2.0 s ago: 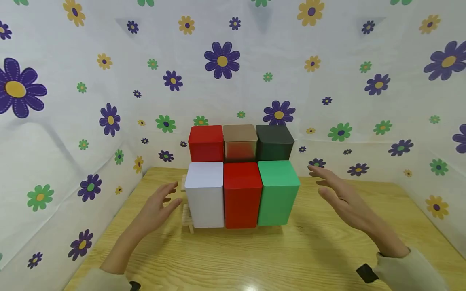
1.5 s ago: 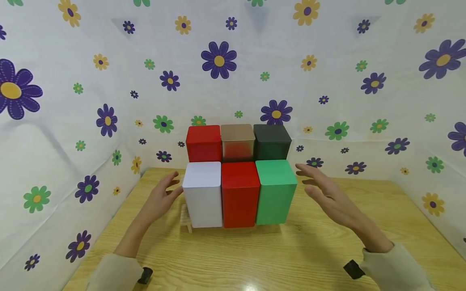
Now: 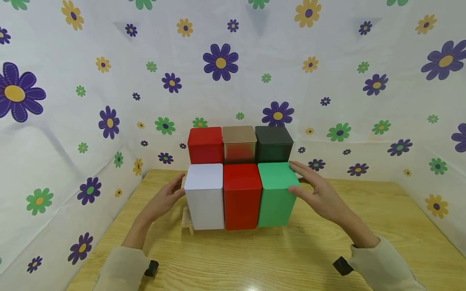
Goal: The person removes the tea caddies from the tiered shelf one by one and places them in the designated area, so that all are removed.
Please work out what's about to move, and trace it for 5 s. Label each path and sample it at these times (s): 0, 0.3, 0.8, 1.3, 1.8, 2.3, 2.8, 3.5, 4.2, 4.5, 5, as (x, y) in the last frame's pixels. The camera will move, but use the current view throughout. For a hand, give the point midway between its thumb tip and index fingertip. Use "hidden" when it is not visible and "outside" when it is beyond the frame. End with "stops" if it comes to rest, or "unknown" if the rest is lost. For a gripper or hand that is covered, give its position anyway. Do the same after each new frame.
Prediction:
green tea caddy: (277, 194) (279, 195) (280, 197) (283, 200) (290, 203) (306, 207) (324, 206) (319, 196) (306, 186) stops
right hand: (290, 175) (290, 178) (291, 182) (295, 184) (304, 186) (319, 189) (338, 188) (330, 179) (315, 170) stops

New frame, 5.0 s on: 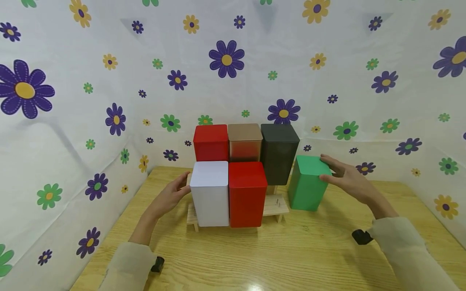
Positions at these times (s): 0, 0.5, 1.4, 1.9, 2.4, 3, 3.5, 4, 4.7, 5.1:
red tea caddy: (247, 194) (247, 194) (247, 194) (247, 194) (247, 194) (247, 194) (247, 195) (249, 196) (271, 205) (291, 212)
right hand: (319, 166) (320, 165) (313, 151) (299, 161) (278, 171) (263, 174) (260, 176) (261, 179) (284, 186) (303, 191)

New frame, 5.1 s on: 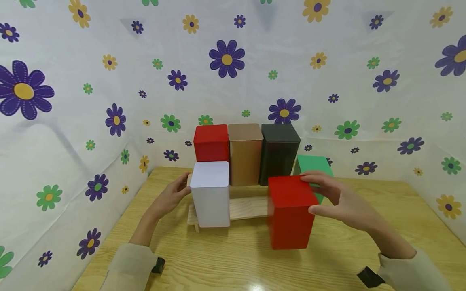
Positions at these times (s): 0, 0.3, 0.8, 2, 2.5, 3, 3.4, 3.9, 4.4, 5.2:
red tea caddy: (292, 213) (310, 214) (343, 215) (363, 197) (355, 190) (351, 187) (347, 188) (343, 186) stops
right hand: (304, 191) (324, 193) (357, 192) (380, 176) (369, 170) (363, 167) (357, 170) (355, 170) (356, 167) (367, 161)

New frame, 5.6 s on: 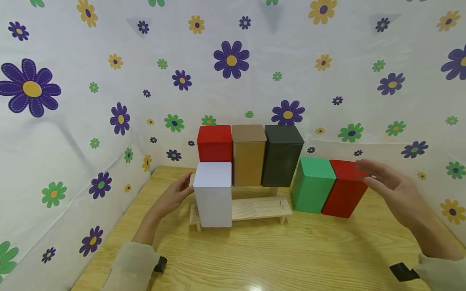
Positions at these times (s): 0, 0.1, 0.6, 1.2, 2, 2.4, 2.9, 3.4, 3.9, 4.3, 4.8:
right hand: (359, 170) (356, 172) (330, 179) (302, 184) (267, 182) (251, 178) (238, 175) (231, 175) (229, 177) (227, 180) (228, 185)

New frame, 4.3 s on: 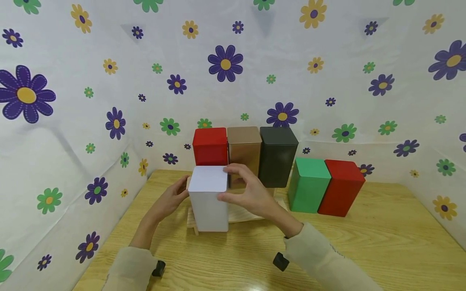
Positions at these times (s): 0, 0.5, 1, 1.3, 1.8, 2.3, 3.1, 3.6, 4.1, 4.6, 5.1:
white tea caddy: (209, 199) (210, 203) (228, 209) (244, 211) (265, 211) (286, 212) (313, 211) (329, 212) (342, 212) (346, 213) (350, 212)
right hand: (223, 182) (224, 187) (241, 190) (256, 191) (279, 192) (300, 193) (327, 192) (344, 194) (357, 194) (361, 195) (365, 195)

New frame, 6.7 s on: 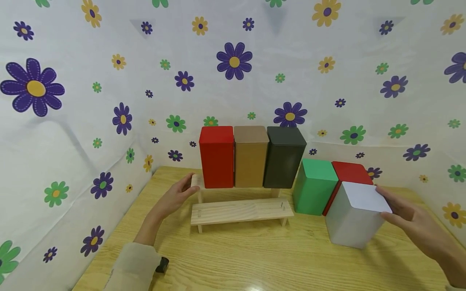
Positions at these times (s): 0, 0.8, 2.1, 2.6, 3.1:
right hand: (375, 198) (375, 197) (336, 147) (307, 136) (295, 137)

